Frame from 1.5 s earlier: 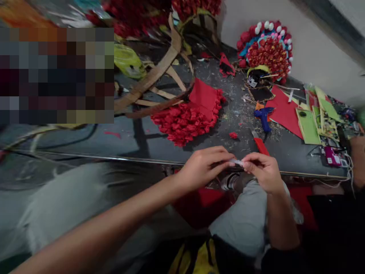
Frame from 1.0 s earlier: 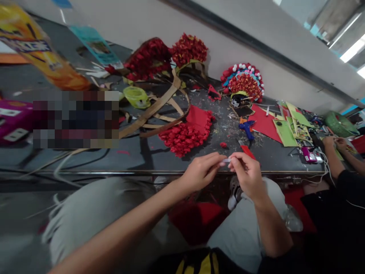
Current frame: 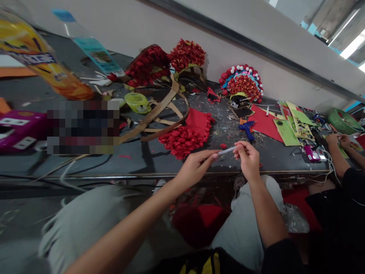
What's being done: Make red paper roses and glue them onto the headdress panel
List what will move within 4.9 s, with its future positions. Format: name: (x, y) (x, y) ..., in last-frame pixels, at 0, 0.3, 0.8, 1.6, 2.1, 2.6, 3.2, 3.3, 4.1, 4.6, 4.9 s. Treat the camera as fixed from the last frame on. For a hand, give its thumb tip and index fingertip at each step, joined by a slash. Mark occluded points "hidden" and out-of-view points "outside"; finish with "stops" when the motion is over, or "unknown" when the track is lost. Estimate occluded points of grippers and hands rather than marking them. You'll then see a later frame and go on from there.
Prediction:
translucent hot glue stick: (228, 151) (229, 151) (233, 152) (231, 152) (228, 155) (229, 155) (229, 156) (228, 158) (232, 152) stops
left hand: (217, 155)/(221, 155) (216, 156)/(218, 155) (218, 159)/(220, 159) (218, 159)/(219, 163) (218, 160)/(219, 163) (219, 160)/(218, 163) (219, 159)/(220, 160) (217, 158)/(220, 159) (211, 151)/(210, 157) (216, 156)/(218, 155) (217, 160)/(218, 161)
right hand: (238, 144)/(234, 146) (227, 152)/(226, 147) (227, 154)/(224, 152) (225, 154)/(222, 155) (222, 157)/(218, 158) (223, 157)/(219, 159) (224, 158)/(221, 158) (223, 160)/(218, 160) (229, 152)/(228, 151) (227, 155)/(224, 148) (225, 158)/(222, 150)

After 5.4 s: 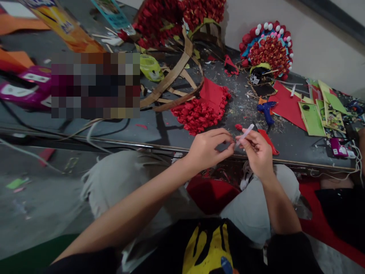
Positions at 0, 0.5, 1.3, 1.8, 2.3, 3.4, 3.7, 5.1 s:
translucent hot glue stick: (245, 135) (247, 137) (257, 134) (256, 136) (251, 137) (253, 137) (257, 136) (280, 146)
left hand: (234, 144)/(233, 146) (230, 142)/(230, 147) (229, 141)/(220, 152) (238, 148)/(239, 144) (235, 144)/(233, 148) (225, 138)/(222, 148) (233, 144)/(228, 153) (95, 97)/(74, 93)
right hand: (242, 141)/(240, 131) (246, 138)/(243, 130) (258, 133)/(258, 130) (253, 137)/(257, 135) (246, 139)/(252, 137) (249, 136)/(253, 135) (254, 134)/(258, 135) (278, 145)/(279, 144)

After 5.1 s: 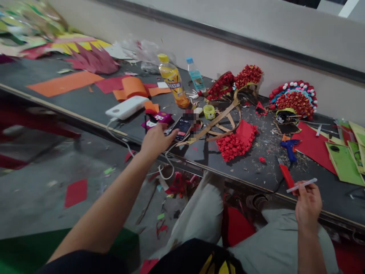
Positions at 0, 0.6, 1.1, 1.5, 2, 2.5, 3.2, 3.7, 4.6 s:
translucent hot glue stick: (302, 186) (322, 211) (306, 204) (302, 218) (286, 204) (292, 207) (292, 207) (278, 204) (248, 184)
white charging cable with yellow tag: hidden hidden hidden hidden hidden (178, 111) (166, 148) (167, 145) (168, 144)
left hand: (178, 129)/(169, 126) (186, 128)/(163, 117) (196, 117)/(188, 116) (195, 114)/(188, 111) (198, 115)/(192, 112) (185, 110)/(182, 112) (171, 144)/(167, 143) (172, 141)/(169, 141) (173, 141)/(160, 134)
right hand: (300, 184)/(302, 183) (321, 211)/(324, 209) (306, 206)/(307, 204) (303, 217)/(304, 213) (287, 204)/(288, 201) (292, 207)/(292, 205) (293, 208)/(292, 205) (277, 206)/(276, 202) (248, 185)/(246, 185)

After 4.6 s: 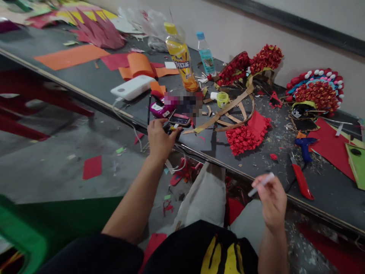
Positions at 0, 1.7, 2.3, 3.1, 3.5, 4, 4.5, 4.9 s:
translucent hot glue stick: (261, 185) (186, 74) (228, 212) hidden hidden (255, 197) (263, 194) (257, 176)
left hand: (180, 128)/(167, 120) (174, 130)/(172, 131) (226, 216)/(240, 209) (237, 186)/(240, 195) (246, 178)/(236, 194) (257, 196)/(254, 205) (255, 195)/(254, 202) (259, 181)/(258, 183)
right hand: (261, 187)/(259, 186) (189, 79)/(189, 77) (230, 215)/(219, 223) (247, 203)/(243, 186) (262, 203)/(252, 204) (253, 200)/(252, 193) (274, 195)/(270, 196) (303, 156)/(310, 156)

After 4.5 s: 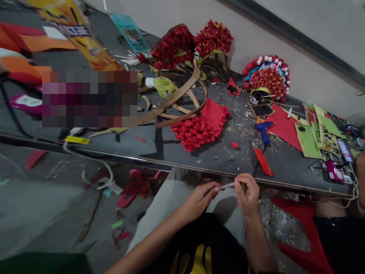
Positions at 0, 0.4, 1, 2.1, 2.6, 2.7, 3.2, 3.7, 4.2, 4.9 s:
translucent hot glue stick: (228, 186) (218, 169) (215, 159) (245, 137) (246, 138) (247, 138) (248, 139) (248, 139) (247, 137) (250, 136)
blue hot glue gun: (263, 129) (264, 130) (289, 125) (276, 131) (277, 131) (277, 131) (277, 130) (274, 129) (275, 130) (270, 133)
left hand: (220, 188)/(220, 196) (219, 174)/(222, 176) (220, 161)/(220, 158) (254, 135)/(251, 134) (254, 135)/(252, 139) (254, 136)/(252, 140) (255, 137)/(252, 139) (255, 139)/(254, 137) (255, 135)/(254, 136) (256, 134)/(254, 137)
right hand: (238, 183)/(234, 185) (264, 140)/(270, 139) (277, 141)/(283, 140) (265, 149)/(270, 141) (265, 149)/(271, 141) (265, 149)/(271, 141) (266, 148)/(271, 140) (265, 148)/(270, 140) (266, 149)/(271, 140) (269, 148)/(266, 145)

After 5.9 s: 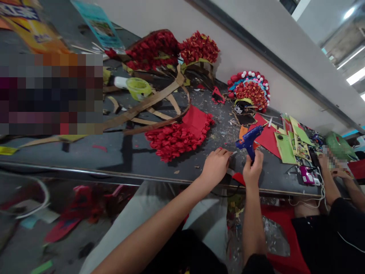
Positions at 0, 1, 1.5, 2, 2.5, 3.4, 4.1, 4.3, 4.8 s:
blue hot glue gun: (250, 139) (277, 147) (273, 166) (268, 188) (235, 165) (206, 159) (204, 159) (202, 157) (245, 144)
red utility knife: (238, 177) (248, 182) (253, 148) (249, 145) stops
red panel partly covered with paper roses: (180, 135) (180, 135) (180, 135) (180, 135) (182, 134) (172, 136) stops
left hand: (228, 158)/(232, 155) (232, 177)/(241, 175) (242, 143)/(243, 144) (210, 163)/(214, 162) (162, 139)/(157, 135) (151, 142)/(148, 133) (150, 142)/(147, 134) (150, 141)/(147, 135) (147, 142)/(146, 135)
right hand: (249, 156)/(251, 149) (273, 160)/(270, 153) unknown

